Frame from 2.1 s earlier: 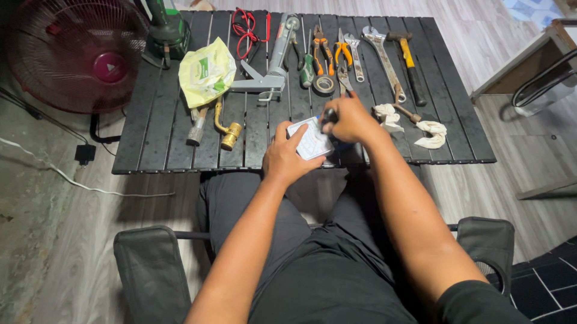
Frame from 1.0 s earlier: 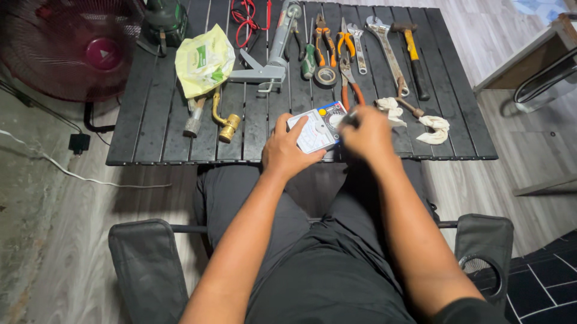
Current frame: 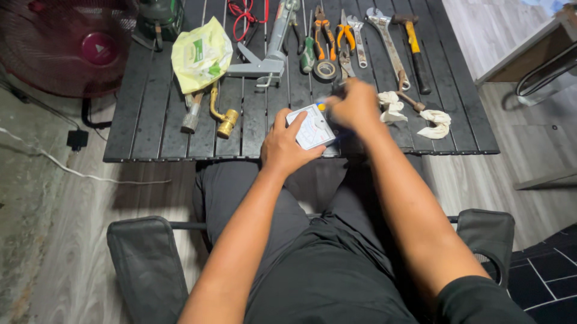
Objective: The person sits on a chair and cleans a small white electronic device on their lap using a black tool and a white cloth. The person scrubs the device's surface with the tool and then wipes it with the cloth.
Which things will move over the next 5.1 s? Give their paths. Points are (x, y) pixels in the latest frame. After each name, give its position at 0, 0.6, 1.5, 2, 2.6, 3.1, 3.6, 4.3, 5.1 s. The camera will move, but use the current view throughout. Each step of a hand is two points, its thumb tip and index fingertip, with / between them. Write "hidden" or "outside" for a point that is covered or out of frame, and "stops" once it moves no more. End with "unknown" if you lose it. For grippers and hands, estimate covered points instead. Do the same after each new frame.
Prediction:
white and blue multimeter: (317, 125) (321, 125) (311, 118) (312, 119) (313, 111) (303, 110) (304, 117) stops
small black-handled brush: (335, 95) (364, 108) (332, 93) (335, 86) (306, 125) (308, 130) (316, 97) (300, 132) (303, 143)
left hand: (320, 149)/(304, 114) (321, 131)/(304, 119) (312, 134)/(300, 114) (311, 134)/(300, 114) (310, 125)/(299, 113) (309, 137)/(282, 104) (312, 148)/(283, 111) (311, 146)/(283, 110) (306, 144)/(278, 103)
right hand: (326, 102)/(335, 91) (355, 106)/(362, 101) (320, 102)/(328, 98) (327, 92)/(339, 92) (311, 133)/(307, 119) (297, 138)/(304, 125) (308, 104)/(312, 100) (291, 147)/(295, 132) (305, 151)/(301, 141)

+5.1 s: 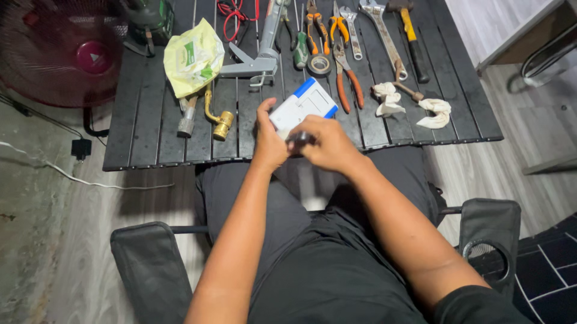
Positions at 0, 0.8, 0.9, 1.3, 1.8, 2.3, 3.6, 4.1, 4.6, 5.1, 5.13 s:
white and blue multimeter: (303, 110) (306, 114) (309, 115) (311, 113) (306, 113) (299, 115) (299, 125) stops
small black-handled brush: (299, 140) (316, 134) (316, 126) (308, 125) (358, 104) (348, 112) (325, 108) (320, 96) (310, 106) (295, 113) (298, 112)
left hand: (303, 140)/(273, 100) (308, 141)/(284, 108) (307, 144)/(285, 109) (309, 139)/(280, 102) (317, 127)/(315, 101) (327, 127)/(316, 99) (318, 148)/(319, 93) (324, 141)/(306, 85) (311, 144)/(292, 82) (310, 132)/(288, 72) (311, 135)/(287, 73)
right hand: (302, 147)/(297, 138) (313, 134)/(319, 126) (313, 134)/(319, 126) (305, 137)/(317, 130) (349, 103)/(355, 104) (342, 112)/(345, 113) (318, 120)/(323, 109) (314, 116)/(321, 104) (306, 119)/(313, 109) (297, 123)/(305, 111) (298, 119)/(307, 108)

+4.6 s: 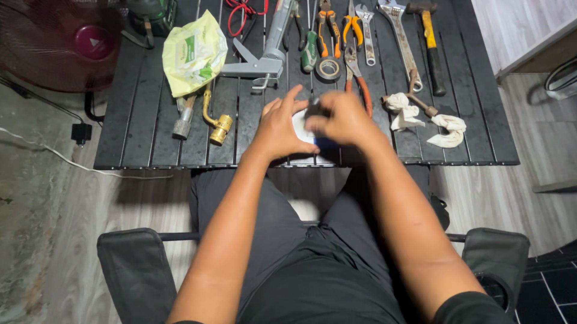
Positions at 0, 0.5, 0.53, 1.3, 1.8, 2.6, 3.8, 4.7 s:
small black-handled brush: (316, 111) (301, 117) (303, 117) (335, 89) (309, 123) (321, 95) (311, 120) (278, 108)
left hand: (316, 152)/(299, 84) (316, 139)/(295, 74) (316, 142)/(293, 75) (317, 149)/(289, 82) (312, 132)/(294, 80) (313, 144)/(305, 104) (317, 123)/(313, 113) (284, 109)/(280, 100)
right hand: (311, 126)/(320, 114) (302, 128)/(311, 116) (304, 124)/(313, 112) (326, 97)/(336, 90) (311, 127)/(312, 115) (311, 112)/(323, 104) (313, 160)/(323, 101) (308, 160)/(326, 100)

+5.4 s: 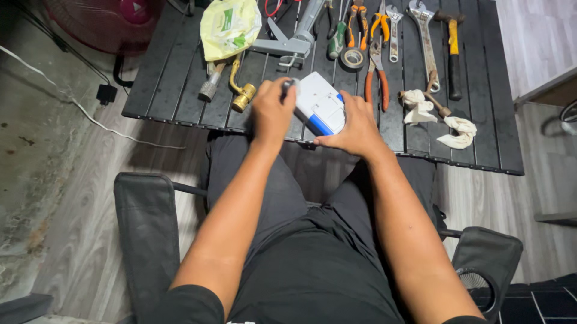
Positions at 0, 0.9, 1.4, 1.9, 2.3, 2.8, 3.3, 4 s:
small black-handled brush: (288, 87) (328, 89) (327, 75) (314, 66) (312, 92) (312, 68) (331, 78) (292, 87)
left hand: (293, 89)/(289, 83) (330, 96)/(321, 88) (332, 82)/(324, 75) (324, 76)/(315, 73) (317, 97)/(309, 89) (322, 79)/(314, 74) (331, 84)/(328, 71) (305, 90)/(298, 84)

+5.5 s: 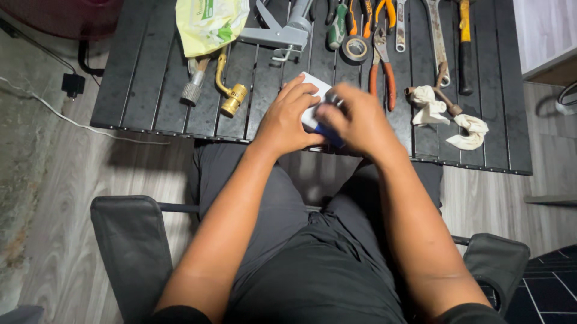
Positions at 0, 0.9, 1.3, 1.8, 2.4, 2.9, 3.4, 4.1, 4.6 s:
white and blue multimeter: (318, 110) (325, 109) (325, 108) (328, 107) (328, 105) (325, 101) (325, 98) (339, 108) (343, 110)
small black-handled brush: (331, 102) (345, 103) (373, 86) (387, 102) (383, 102) (384, 103) (384, 104) (357, 103) (383, 83)
left hand: (322, 140)/(317, 102) (326, 140)/(320, 102) (327, 140)/(320, 103) (362, 140)/(348, 121) (356, 129)/(348, 121) (350, 127)/(342, 114) (347, 121)/(340, 105) (350, 101)/(348, 82) (352, 107)/(351, 84)
right hand: (325, 109)/(335, 98) (342, 106)/(350, 95) (364, 94)/(376, 77) (382, 98)/(389, 98) (379, 100)/(386, 98) (379, 102)/(386, 98) (378, 101)/(386, 98) (348, 107)/(361, 99) (359, 90)/(377, 80)

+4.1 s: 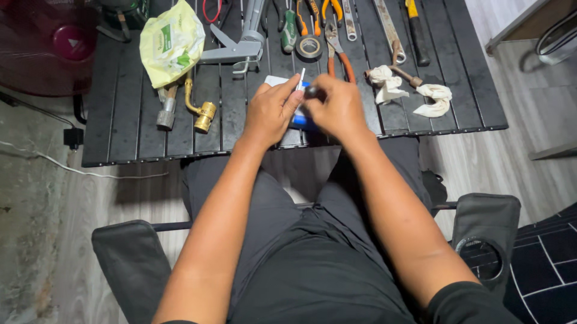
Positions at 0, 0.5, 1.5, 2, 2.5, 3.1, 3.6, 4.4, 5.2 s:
small black-handled brush: (312, 94) (333, 69) (323, 82) (323, 77) (333, 107) (327, 115) (356, 84) (310, 115) (304, 75)
left hand: (301, 93)/(298, 76) (305, 98)/(301, 77) (308, 99)/(301, 79) (313, 104)/(301, 79) (316, 104)/(303, 81) (319, 107)/(307, 80) (325, 116)/(315, 92) (297, 121)/(290, 88) (289, 109)/(282, 84)
right hand: (305, 99)/(315, 90) (312, 81)/(327, 68) (312, 91)/(318, 80) (320, 75)/(325, 61) (327, 103)/(334, 81) (326, 100)/(333, 86) (354, 80)/(367, 72) (303, 116)/(309, 106) (289, 79)/(299, 76)

